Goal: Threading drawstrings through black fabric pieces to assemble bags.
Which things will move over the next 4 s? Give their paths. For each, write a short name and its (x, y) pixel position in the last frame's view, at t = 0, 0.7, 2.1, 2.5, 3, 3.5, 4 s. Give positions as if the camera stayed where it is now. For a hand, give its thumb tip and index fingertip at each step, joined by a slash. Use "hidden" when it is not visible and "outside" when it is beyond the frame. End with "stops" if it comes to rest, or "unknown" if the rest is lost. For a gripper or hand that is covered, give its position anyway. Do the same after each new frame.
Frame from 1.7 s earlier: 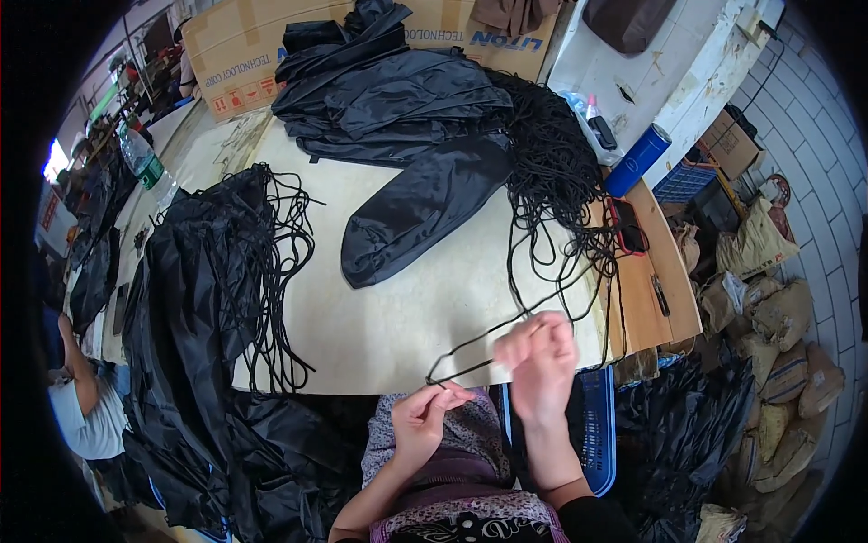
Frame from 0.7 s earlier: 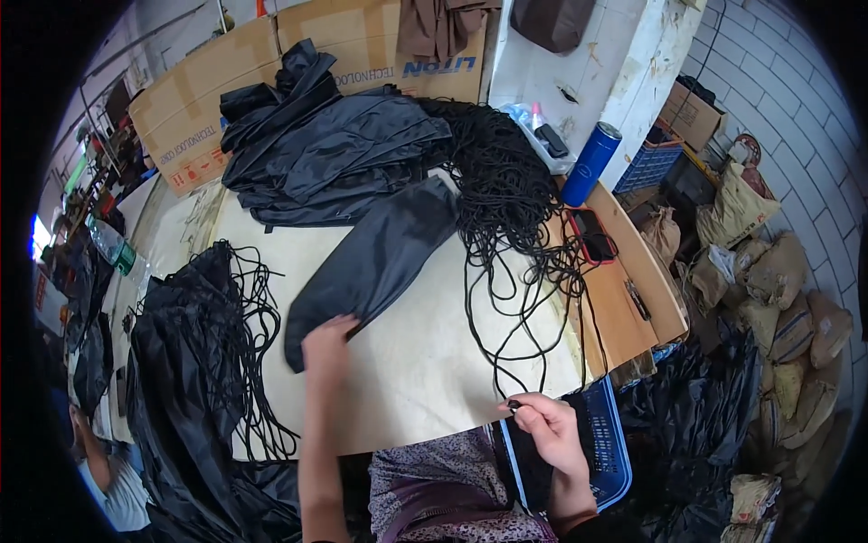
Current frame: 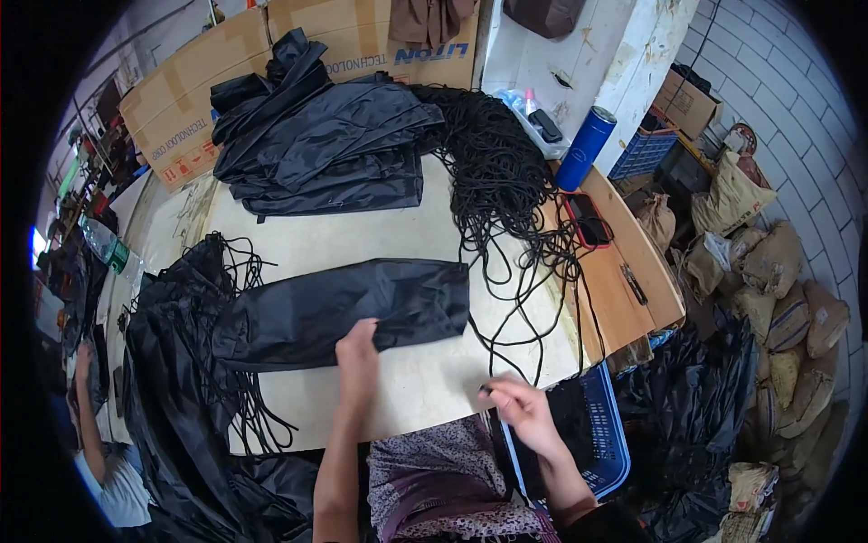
black fabric bag: (346, 312) (352, 361) (343, 328) (357, 306) (350, 323) (336, 319) (324, 337)
black drawstring cord: (494, 356) (494, 349) (503, 379) (506, 382) (506, 378) (504, 375) (496, 378)
thin metal threading wire: (505, 441) (511, 458) hidden (444, 396) (537, 428) (531, 410) (517, 401)
left hand: (377, 330)/(377, 323) (351, 360)/(352, 352) (416, 412)/(400, 376) (395, 391)/(382, 335) (309, 399)/(274, 360) (404, 386)/(417, 373) (402, 390)/(409, 381)
right hand: (487, 395)/(476, 392) (482, 371)/(481, 373) (450, 399)/(454, 402) (454, 412)/(449, 400) (455, 395)/(452, 383) (446, 406)/(441, 397) (432, 409)/(429, 404)

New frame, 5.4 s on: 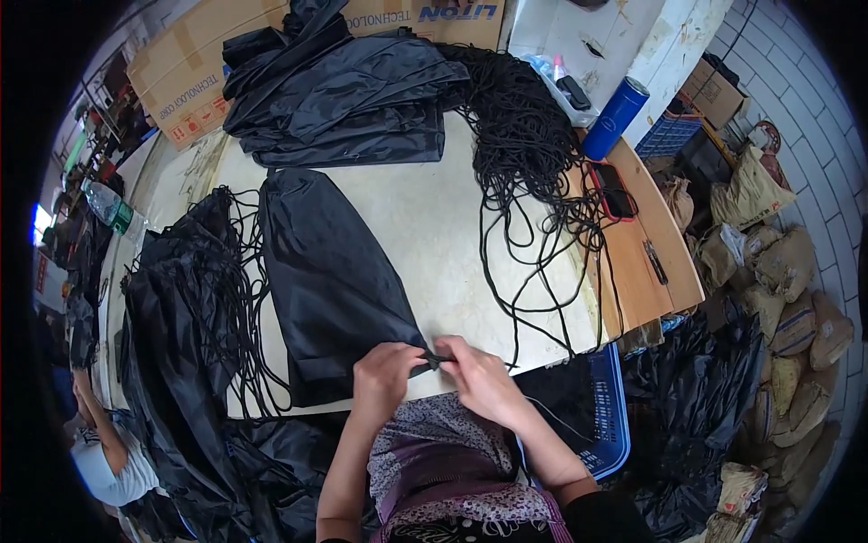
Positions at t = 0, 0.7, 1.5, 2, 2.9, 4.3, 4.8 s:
black fabric bag: (332, 288) (328, 274) (378, 264) (332, 254) (342, 288) (360, 272) (359, 273)
black drawstring cord: (515, 346) (441, 358) (508, 349) (413, 337) (538, 428) (471, 363) (472, 363)
thin metal threading wire: (545, 410) (462, 362) (427, 382) (533, 415) (715, 440) (551, 397) (552, 390)
left hand: (414, 363)/(419, 352) (401, 364)/(413, 359) (390, 356)/(395, 363) (324, 379)/(331, 352) (323, 371)/(327, 338) (436, 370)/(451, 356) (433, 361)/(442, 357)
right hand: (449, 361)/(448, 349) (488, 373)/(474, 365) (434, 387)/(424, 373) (463, 343)/(451, 308) (781, 431)/(785, 415) (471, 389)/(450, 373) (476, 385)/(453, 369)

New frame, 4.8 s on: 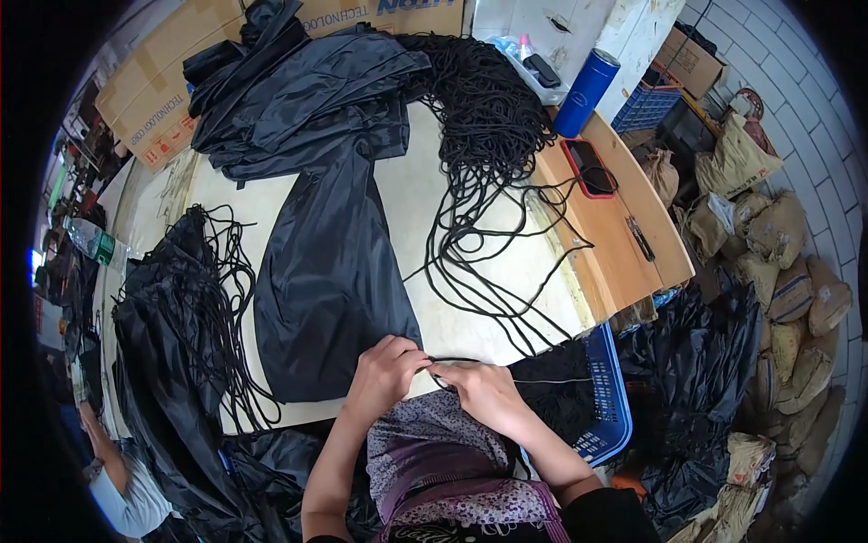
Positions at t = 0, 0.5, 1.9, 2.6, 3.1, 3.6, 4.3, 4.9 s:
black fabric bag: (332, 278) (321, 305) (338, 297) (362, 274) (368, 269) (368, 318) (362, 344) (304, 534)
black drawstring cord: (454, 360) (428, 370) (429, 378) (451, 381) (381, 304) (291, 184) (314, 122) (442, 258)
thin metal threading wire: (540, 381) (533, 399) (539, 381) (438, 382) (261, 245) (287, 148) (319, 35) (779, 35)
left hand: (415, 361)/(423, 356) (414, 365)/(419, 357) (405, 382)/(411, 377) (399, 384)/(395, 387) (376, 368)/(379, 372) (334, 401)/(324, 374) (302, 423)/(292, 394) (217, 501)/(186, 485)
right hand: (461, 382)/(436, 367) (447, 369)/(448, 369) (458, 376)/(454, 374) (459, 401)/(451, 393) (419, 396)/(414, 391) (297, 143)/(294, 156) (323, 18)/(318, 57) unknown

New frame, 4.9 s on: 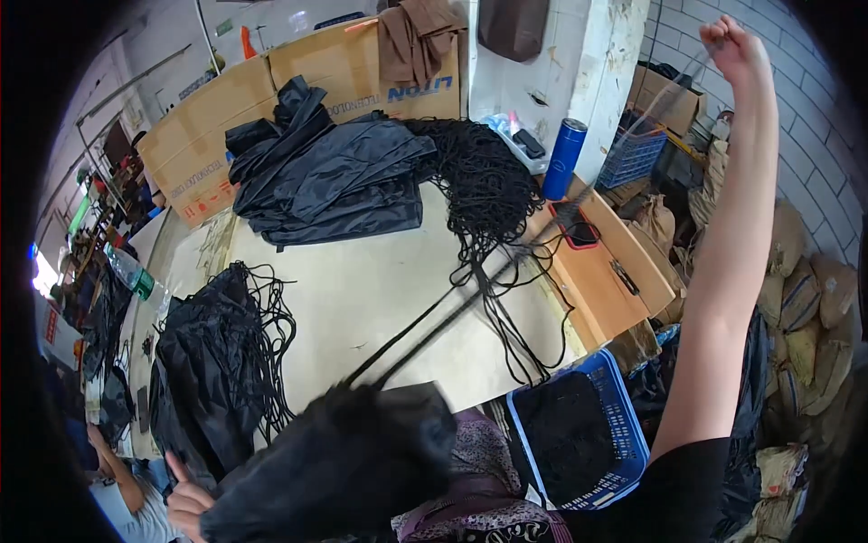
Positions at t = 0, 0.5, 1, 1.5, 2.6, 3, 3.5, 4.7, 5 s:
black fabric bag: (339, 462) (269, 493) (331, 473) stops
black drawstring cord: (454, 310) (362, 344) (397, 340) (398, 357) hidden hidden hidden hidden hidden
black drawstring cord: hidden hidden hidden hidden (452, 318) (452, 318) (452, 318) (414, 336) (413, 337)
thin metal threading wire: (711, 52) (651, 211) (499, 416) (497, 357) (498, 310) (505, 386) (427, 416) stops
left hand: (252, 479)/(228, 458) (236, 468)/(211, 446) (393, 374)/(378, 353) (345, 422)/(346, 428) outside (377, 452)/(378, 442) (420, 417)/(424, 413) (436, 423)/(436, 421) (436, 420)/(436, 423)
right hand: (728, 14)/(714, 9) (698, 210)/(693, 205) (493, 386)/(480, 391) (481, 294)/(484, 308) (484, 243)/(483, 244) (473, 320)/(471, 328) (459, 440)/(445, 437) (431, 413)/(425, 404) (431, 416)/(427, 407)

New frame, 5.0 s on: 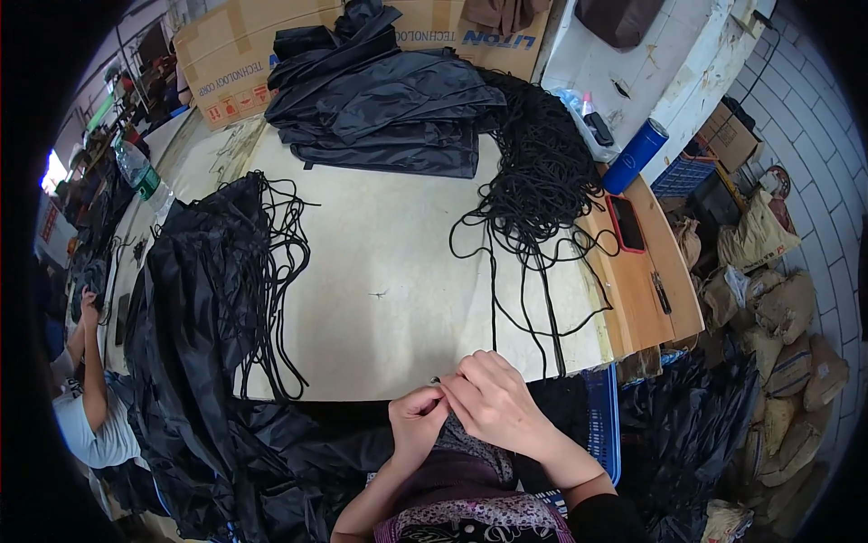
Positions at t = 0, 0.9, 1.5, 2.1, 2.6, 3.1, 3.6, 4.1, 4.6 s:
black fabric bag: (325, 441) (325, 441) (362, 444) (322, 347) (325, 344) (326, 334) (330, 334) (325, 336) (318, 329)
black drawstring cord: (494, 315) (466, 364) (504, 375) (540, 330) (519, 309) (490, 311) (500, 315) (499, 317) (446, 360)
thin metal threading wire: (439, 383) (442, 386) (468, 387) (502, 387) (522, 373) (538, 361) (554, 389) (592, 382) (545, 359)
left hand: (448, 395)/(448, 399) (449, 395)/(446, 393) (360, 370)/(366, 370) (394, 295)/(423, 314) (408, 325)/(429, 343) (419, 363)/(419, 358) (421, 369)/(424, 361) (424, 372)/(428, 365) (399, 372)/(405, 367)
right hand: (453, 394)/(452, 385) (582, 344)/(578, 327) (528, 356)/(520, 346) (510, 384)/(498, 379) (460, 382)/(444, 379) (459, 376)/(450, 370) (458, 372)/(452, 363) (454, 374)/(453, 371) (475, 373)/(470, 366)

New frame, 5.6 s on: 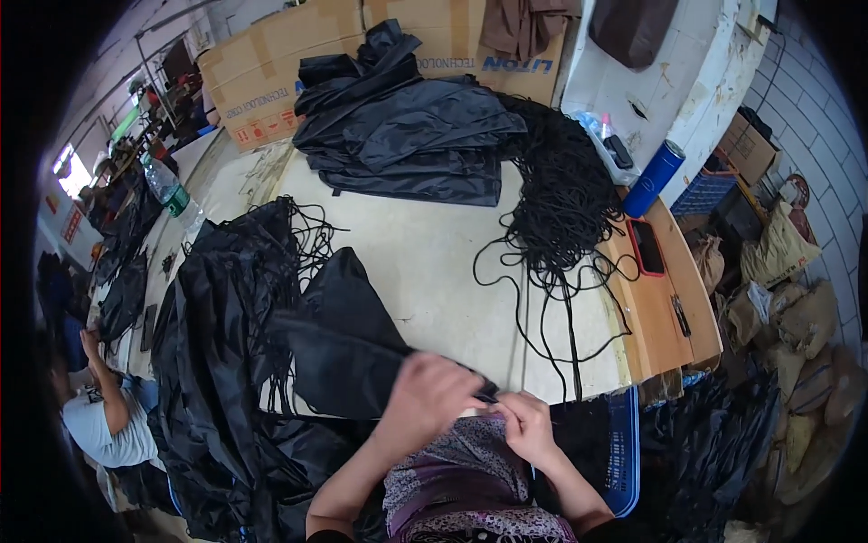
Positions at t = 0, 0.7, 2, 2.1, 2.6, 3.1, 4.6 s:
black fabric bag: (350, 346) (375, 349) (388, 360) (415, 367) (445, 380) (443, 411) (431, 419)
black drawstring cord: (523, 360) (509, 333) (512, 212) (503, 282) (445, 296) (437, 373) (397, 383)
thin metal threading wire: (491, 405) (360, 313) (818, 119) (824, 119) (490, 328) (430, 370) hidden
left hand: (462, 396)/(467, 389) (481, 441)/(485, 435) (220, 361)/(218, 334) (290, 338)/(283, 315) (400, 293)/(399, 282) (408, 367)/(411, 368) (377, 373)/(378, 375)
right hand: (499, 411)/(492, 405) (454, 336)/(445, 321) (813, 109)/(801, 103) (825, 128)/(809, 127) (514, 342)/(508, 345) (460, 383)/(454, 383) (454, 380)/(442, 369)

